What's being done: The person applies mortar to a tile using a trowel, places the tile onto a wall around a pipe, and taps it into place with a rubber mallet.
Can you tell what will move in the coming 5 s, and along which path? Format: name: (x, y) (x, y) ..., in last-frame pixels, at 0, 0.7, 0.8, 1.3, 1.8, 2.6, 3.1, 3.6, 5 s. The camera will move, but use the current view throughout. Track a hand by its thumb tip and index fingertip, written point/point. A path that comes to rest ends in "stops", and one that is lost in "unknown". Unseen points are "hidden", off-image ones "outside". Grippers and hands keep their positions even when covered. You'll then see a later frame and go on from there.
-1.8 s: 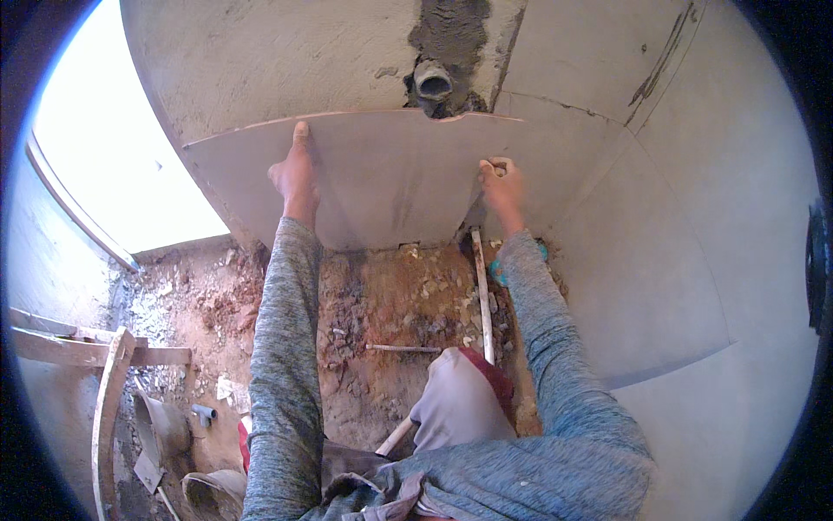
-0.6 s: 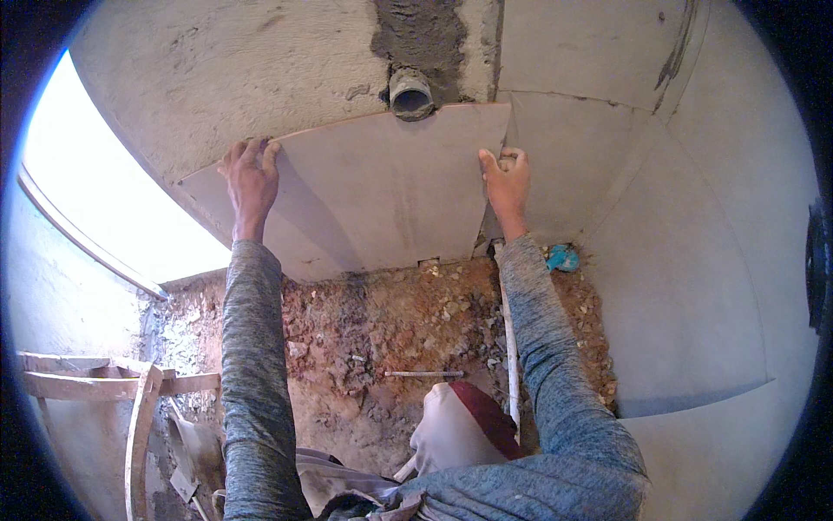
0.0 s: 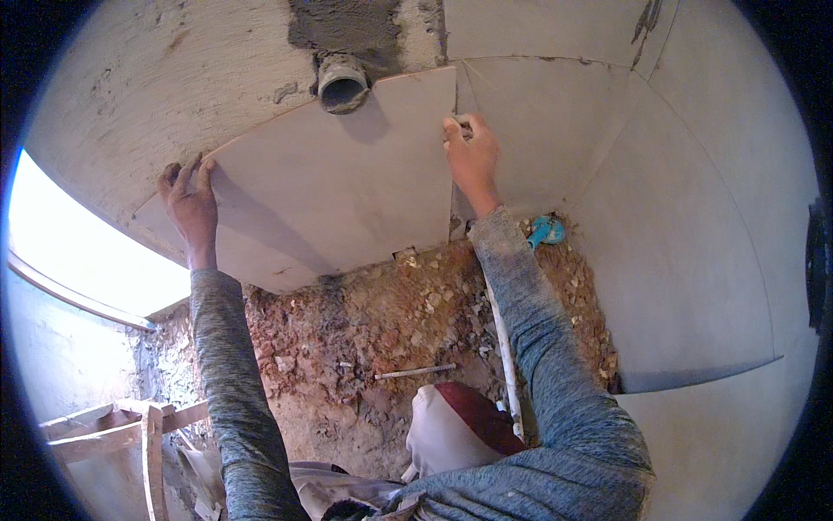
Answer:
large grey notched tile: (332, 186) (335, 185) (332, 187) (329, 184) (323, 184) (331, 220) hidden hidden (283, 212)
right hand: (446, 124)/(452, 128) (441, 115)/(455, 125) (438, 116)/(452, 124) (436, 113)/(450, 118) (456, 150)/(461, 154) (457, 396)/(465, 379) (462, 399)/(471, 382) (520, 467)/(528, 467) (331, 172)/(344, 146)

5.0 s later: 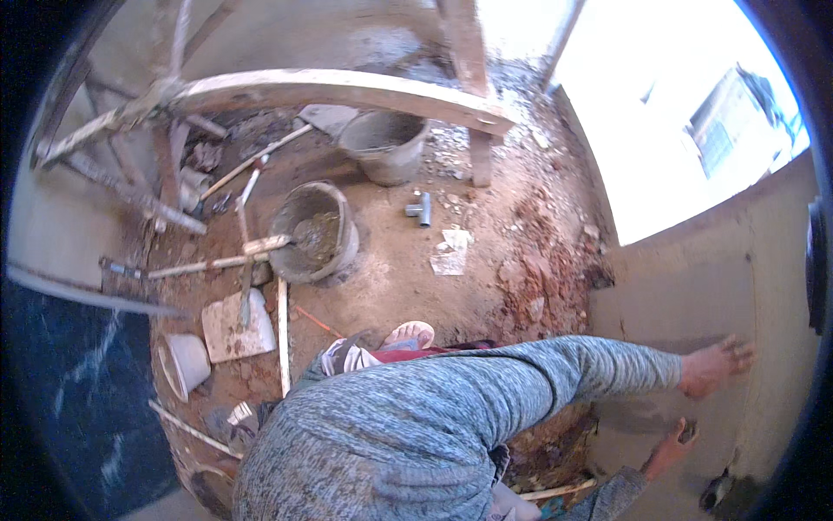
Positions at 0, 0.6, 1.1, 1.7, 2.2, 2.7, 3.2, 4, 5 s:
large grey notched tile: (677, 371) (677, 346) (690, 347) (668, 357) (677, 387) (686, 388) (686, 426) stops
rubber mallet with wooden handle: (252, 285) (252, 285) (253, 282) hidden hidden hidden (600, 406) (634, 478) (678, 499)
left hand: (710, 394)/(747, 373) (490, 254)/(488, 235) (233, 291)/(220, 292) (273, 231)/(264, 224) (290, 224)/(282, 214) (333, 197)/(330, 175) (592, 377)/(614, 390) (682, 447)/(723, 432) (683, 445)/(725, 434)
right hand: (683, 424)/(692, 428) (697, 396)/(704, 413) (700, 409)/(701, 419) (698, 403)/(705, 407) (694, 413)/(698, 421) (686, 410)/(692, 416) (584, 427)/(616, 416) (606, 497)/(605, 493) (651, 500)/(650, 493)

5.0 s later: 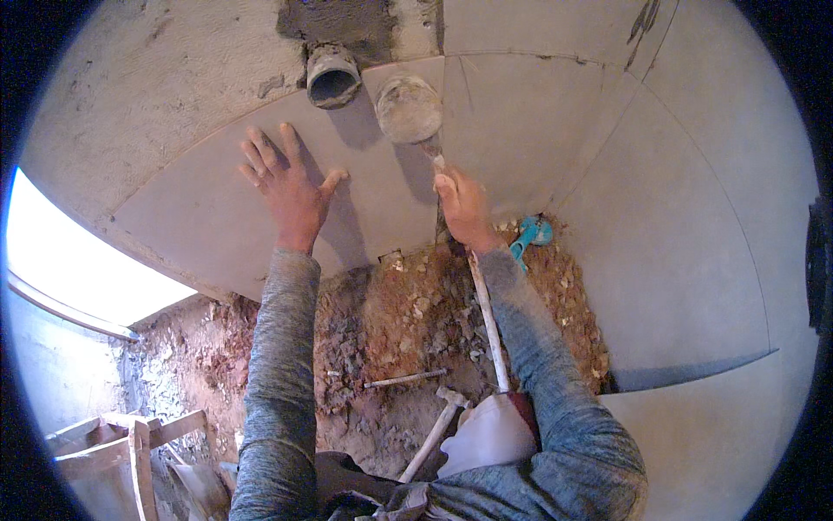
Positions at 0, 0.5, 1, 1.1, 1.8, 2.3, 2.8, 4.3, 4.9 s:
large grey notched tile: (306, 182) (300, 198) (298, 208) stops
rubber mallet with wooden handle: (420, 130) (427, 249) (402, 280) (401, 287) (436, 342) stops
thin metal chisel: (406, 378) (406, 378) (406, 378) (406, 378) (406, 379) (406, 312) (412, 257) (371, 273) (335, 286)
left hand: (341, 171)/(286, 124) (280, 175)/(230, 148) (237, 244)/(195, 241) (260, 261)/(226, 250) (239, 278)/(220, 267) (159, 251)/(135, 261) (165, 236)/(143, 246) stops
right hand: (437, 179)/(438, 175) (457, 275)/(470, 278) (436, 308)/(450, 312) (432, 315)/(445, 320) (433, 377)/(429, 368) (417, 326)/(424, 319) (416, 267)/(425, 261) (372, 282)/(384, 277) (338, 287)/(350, 287)

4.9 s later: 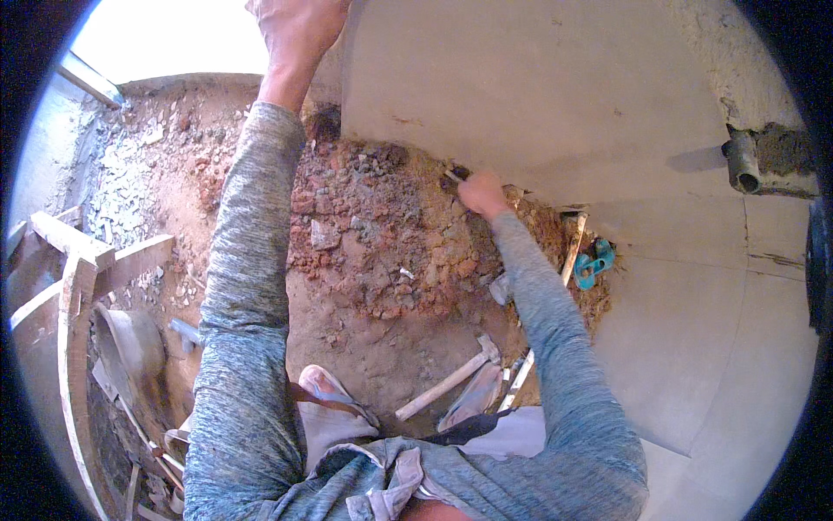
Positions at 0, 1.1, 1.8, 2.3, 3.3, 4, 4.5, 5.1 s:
rubber mallet with wooden handle: (501, 292) (512, 295) (555, 275) hidden hidden hidden (542, 19) (650, 223)
thin metal chisel: (461, 181) (397, 294) stops
left hand: outside outside outside outside outside outside outside (621, 156)/(646, 101)
right hand: (459, 183)/(466, 190) (519, 325)/(535, 320) (551, 308)/(557, 298) unknown

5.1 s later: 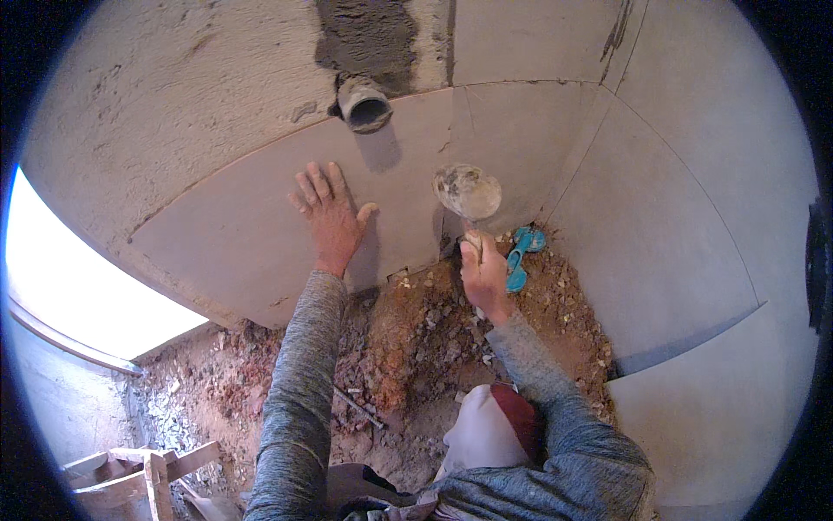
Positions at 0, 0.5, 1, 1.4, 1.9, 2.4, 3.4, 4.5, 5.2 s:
rubber mallet with wooden handle: (469, 206) (456, 155) (476, 179) (449, 288) (446, 260) (451, 240) (442, 202) (445, 155) (328, 223)
left hand: (376, 206)/(333, 167) (389, 194)/(327, 166) unknown
right hand: (466, 244)/(470, 237) (450, 192)/(464, 179) (472, 205)/(484, 195) (471, 285)/(478, 273) (463, 264)/(454, 258) (470, 243)/(475, 236) (459, 200)/(457, 183) (464, 174)/(468, 164) (358, 233)/(366, 211)

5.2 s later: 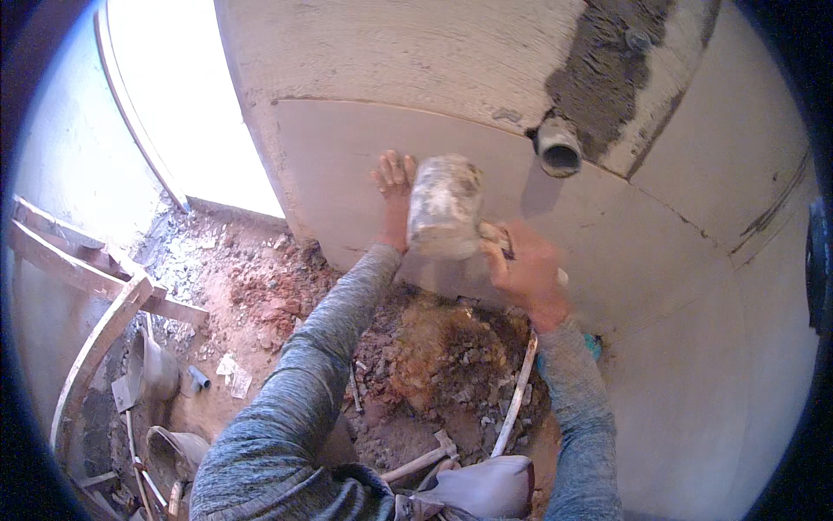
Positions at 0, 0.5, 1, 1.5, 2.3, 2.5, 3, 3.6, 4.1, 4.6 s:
rubber mallet with wooden handle: (462, 218) (341, 191) (345, 176) (469, 252) (343, 273) (340, 288) (324, 286) (336, 290) (404, 307) (325, 198)
left hand: (442, 195)/(408, 158) (452, 213)/(431, 172) (460, 210)/(438, 170) (424, 213)/(391, 165) unknown
right hand: (481, 244)/(498, 231) (369, 201)/(382, 175) (373, 190)/(390, 171) (477, 275)/(493, 267) (358, 277)/(365, 276) (354, 288)/(361, 283) (343, 290)/(352, 288) (355, 289)/(361, 284) (413, 315)/(431, 312) (343, 216)/(363, 203)

